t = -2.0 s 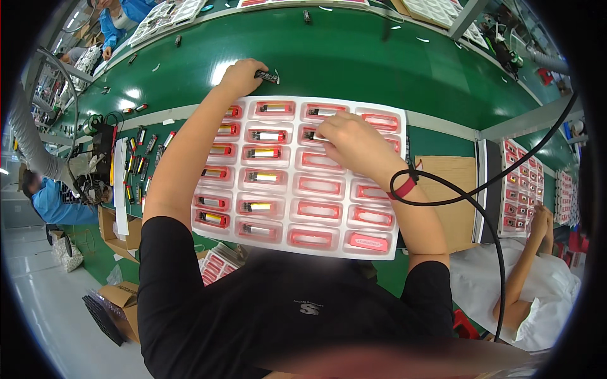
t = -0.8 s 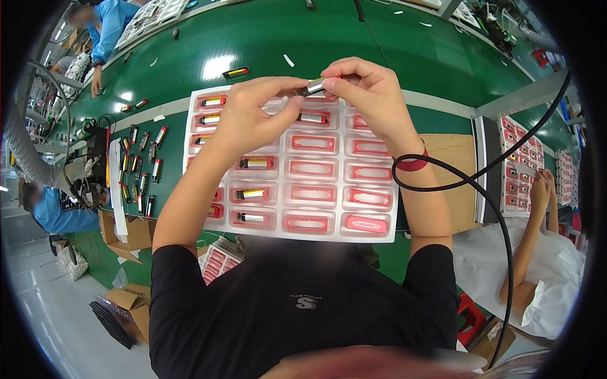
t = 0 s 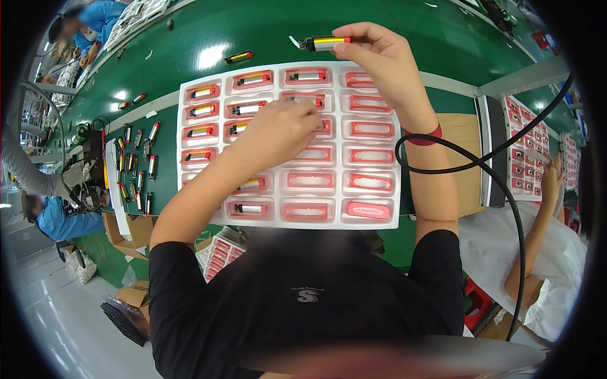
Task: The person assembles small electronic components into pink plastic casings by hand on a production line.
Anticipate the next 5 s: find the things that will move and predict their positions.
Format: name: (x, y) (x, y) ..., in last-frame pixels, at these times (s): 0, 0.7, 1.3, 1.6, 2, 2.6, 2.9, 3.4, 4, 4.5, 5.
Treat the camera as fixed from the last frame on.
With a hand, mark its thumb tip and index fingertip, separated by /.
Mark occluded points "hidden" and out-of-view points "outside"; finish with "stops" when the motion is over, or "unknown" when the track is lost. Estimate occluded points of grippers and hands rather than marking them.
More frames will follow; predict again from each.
battery module with red cap: (324, 44) (300, 63) (302, 62) (302, 59) (301, 61) (297, 55) (298, 67) (300, 88) (301, 116) (305, 130) (305, 130)
pink plastic casing: (321, 127) (295, 61) (297, 62) (301, 56) (297, 57) (293, 52) (298, 61) (291, 67) (300, 116) (305, 130) (305, 130)
battery module with red cap: (239, 57) (239, 57) (239, 57) (239, 57) (239, 57) (239, 57) (239, 57) (239, 57) (239, 57) (239, 57) (308, 37)
pink plastic casing: (311, 153) (311, 153) (311, 153) (311, 153) (311, 153) (311, 153) (311, 153) (311, 153) (311, 153) (318, 155) (257, 87)
left hand: (309, 134)/(313, 124) (296, 79)/(299, 46) (299, 79)/(301, 48) (302, 73)/(303, 46) (292, 71)/(299, 47) (287, 60)/(299, 40) (285, 74)/(292, 50) (273, 78)/(285, 54) (283, 110)/(298, 89) (301, 164)/(302, 158) (253, 100)/(261, 68)
right hand: (343, 45)/(338, 33) (324, 57)/(325, 43) (324, 57)/(322, 49) (320, 60)/(319, 51) (317, 61)/(318, 38) (315, 59)/(320, 46) (325, 64)/(320, 46) (316, 74)/(311, 53) (323, 120)/(321, 106) (327, 97)/(326, 91) (332, 41)/(328, 33)

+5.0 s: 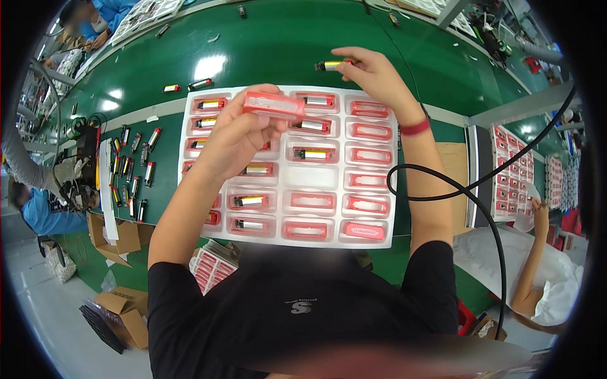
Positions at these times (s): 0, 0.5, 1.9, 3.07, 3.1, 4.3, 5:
battery module with red cap: (334, 65) (329, 93) (297, 104) hidden hidden (312, 178) (312, 178)
pink plastic casing: (274, 105) (297, 95) (304, 102) (306, 90) (307, 93) (312, 178) (312, 178)
battery module with red cap: (199, 83) (199, 83) (199, 83) hidden hidden (294, 65) (330, 101)
left hand: (269, 117)/(279, 87) (298, 109)/(302, 82) (310, 113)/(313, 88) (290, 107)/(300, 82) (290, 105)/(301, 81) (281, 72)/(284, 67) (310, 194)/(312, 185)
right hand: (344, 67)/(340, 59) (344, 89)/(341, 82) (325, 100)/(325, 90) (333, 103)/(322, 84) (332, 102)/(323, 82) (338, 88)/(337, 71) (345, 88)/(339, 81)

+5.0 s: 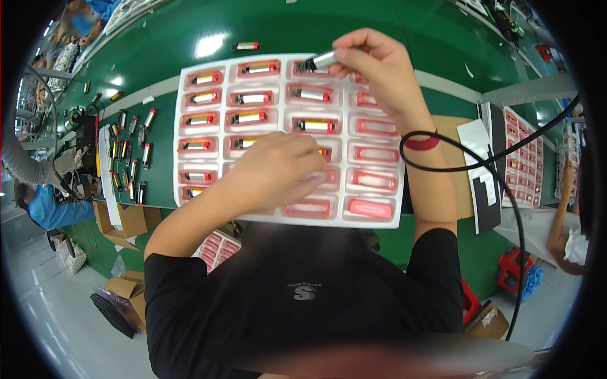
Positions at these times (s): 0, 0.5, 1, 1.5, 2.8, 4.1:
battery module with red cap: (321, 62) (321, 50) (300, 66) (300, 68) hidden hidden
pink plastic casing: (321, 177) (297, 133) (296, 67) (297, 70) (311, 118) (313, 175)
pink plastic casing: (307, 208) (307, 208) (307, 208) (307, 208) (307, 208) (319, 202)
left hand: (308, 168)/(311, 159) (290, 143)/(303, 118) (288, 82)/(291, 51) (295, 82)/(299, 54) (287, 128)/(302, 106) (309, 202)/(317, 187)
right hand: (342, 52)/(335, 45) (354, 46)/(346, 37) (325, 63)/(325, 51) (323, 64)/(322, 55) (336, 106)/(321, 89) (379, 21)/(368, 11)

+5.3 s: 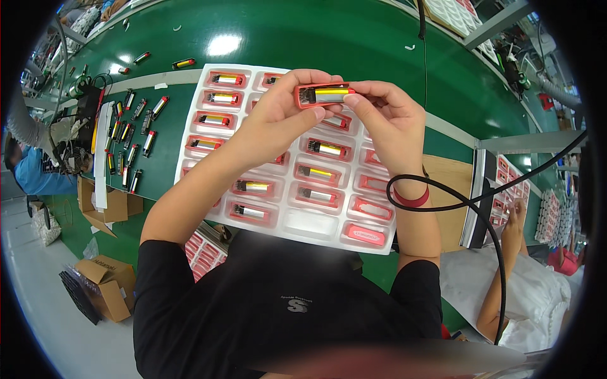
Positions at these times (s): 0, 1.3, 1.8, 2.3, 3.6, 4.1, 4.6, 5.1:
battery module with red cap: (327, 95) hidden hidden (310, 222) stops
pink plastic casing: (322, 95) (316, 118) (305, 225) (310, 222) stops
battery module with red cap: (184, 63) (184, 63) (184, 63) (222, 44) (443, 76) (389, 79) (379, 81) (380, 86)
pink plastic casing: (390, 113) (390, 113) (390, 113) hidden (389, 83) (374, 79) (370, 80) (373, 85)
left hand: (325, 109)/(332, 80) (288, 121)/(308, 101) (194, 56)/(203, 42) (217, 52)/(220, 47) (381, 93)/(388, 79) (368, 93)/(376, 67) (361, 88)/(372, 70) (361, 95)/(376, 73)
right hand: (350, 101)/(351, 86) (341, 133)/(326, 105) (325, 229)/(325, 220) (360, 135)/(362, 103) (445, 84)/(439, 71) (398, 84)/(397, 77) (393, 86)/(392, 79) (396, 90)/(395, 84)

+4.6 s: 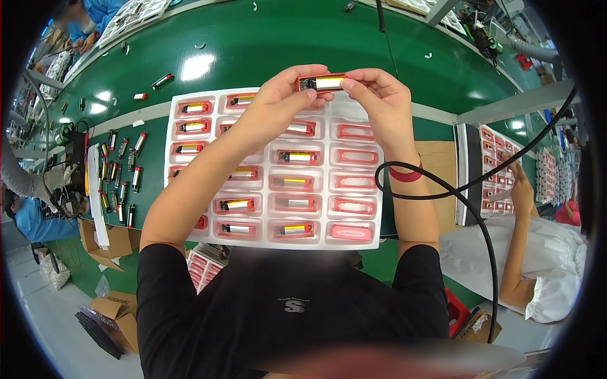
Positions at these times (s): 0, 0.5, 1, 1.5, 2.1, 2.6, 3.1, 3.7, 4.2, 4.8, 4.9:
battery module with red cap: (323, 83) (326, 88) (321, 84) (338, 96) (351, 106) stops
pink plastic casing: (321, 82) (324, 87) (320, 82) (314, 98) (352, 107) (365, 108) stops
battery module with red cap: (140, 142) (140, 142) (140, 142) (140, 142) (141, 114) (355, 90) (378, 77) (335, 99) (322, 98) stops
pink plastic casing: (355, 132) (355, 132) (355, 132) (355, 132) (355, 132) (355, 132) (361, 128) (282, 100) (272, 97) (301, 105) (300, 103)
left hand: (315, 92)/(325, 71) (316, 99)/(329, 73) (315, 90)/(323, 72) (291, 109)/(298, 86) (144, 116)/(144, 106) (353, 103)/(362, 66) (349, 132)/(360, 116) (317, 115)/(315, 88) (300, 94)/(301, 90) (278, 83)/(301, 88) (275, 80)/(305, 86)
right hand: (347, 83)/(346, 76) (350, 86)/(350, 80) (342, 84)/(342, 70) (343, 97)/(340, 84) (369, 97)/(367, 91) (369, 78)/(366, 62) (399, 72)/(390, 67) (359, 88)/(349, 86) (347, 100)/(341, 93) (340, 102)/(337, 85) (339, 104)/(337, 88)

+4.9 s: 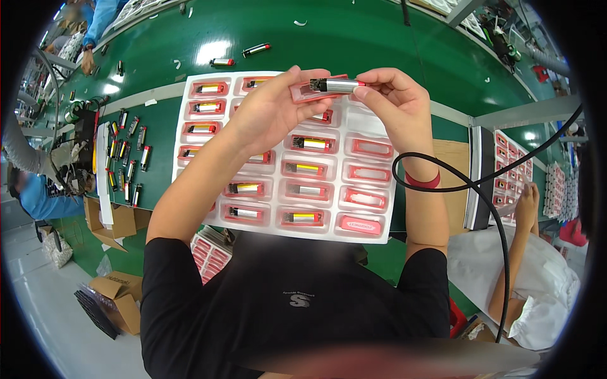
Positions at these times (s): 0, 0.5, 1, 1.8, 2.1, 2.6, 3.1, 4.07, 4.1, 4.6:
battery module with red cap: (337, 85) (325, 88) (344, 101) (368, 118) stops
pink plastic casing: (318, 89) (322, 87) (332, 90) (368, 118) stops
battery module with red cap: (256, 49) (256, 49) (256, 49) (299, 40) (379, 72) (392, 80) (403, 72) (382, 54) (382, 57) (353, 80)
pink plastic casing: (371, 148) (371, 148) (371, 148) (371, 148) (371, 148) (371, 148) (377, 152) (350, 100) (348, 99) (341, 84)
left hand: (294, 63)/(324, 72) (315, 85)/(332, 77) (312, 95)/(328, 75) (290, 49)/(287, 42) (351, 82)/(358, 61) (344, 72)/(353, 72) (367, 164)/(364, 158) (352, 94)/(354, 68) (348, 91)/(350, 69) (322, 80)/(349, 70)
right hand: (359, 92)/(357, 76) (348, 92)/(345, 77) (351, 98)/(347, 77) (384, 100)/(385, 86) (378, 77)/(370, 60) (391, 69)/(384, 69) (405, 63)/(394, 62) (391, 66)/(378, 54) (391, 69)/(380, 56) (366, 80)/(365, 71)

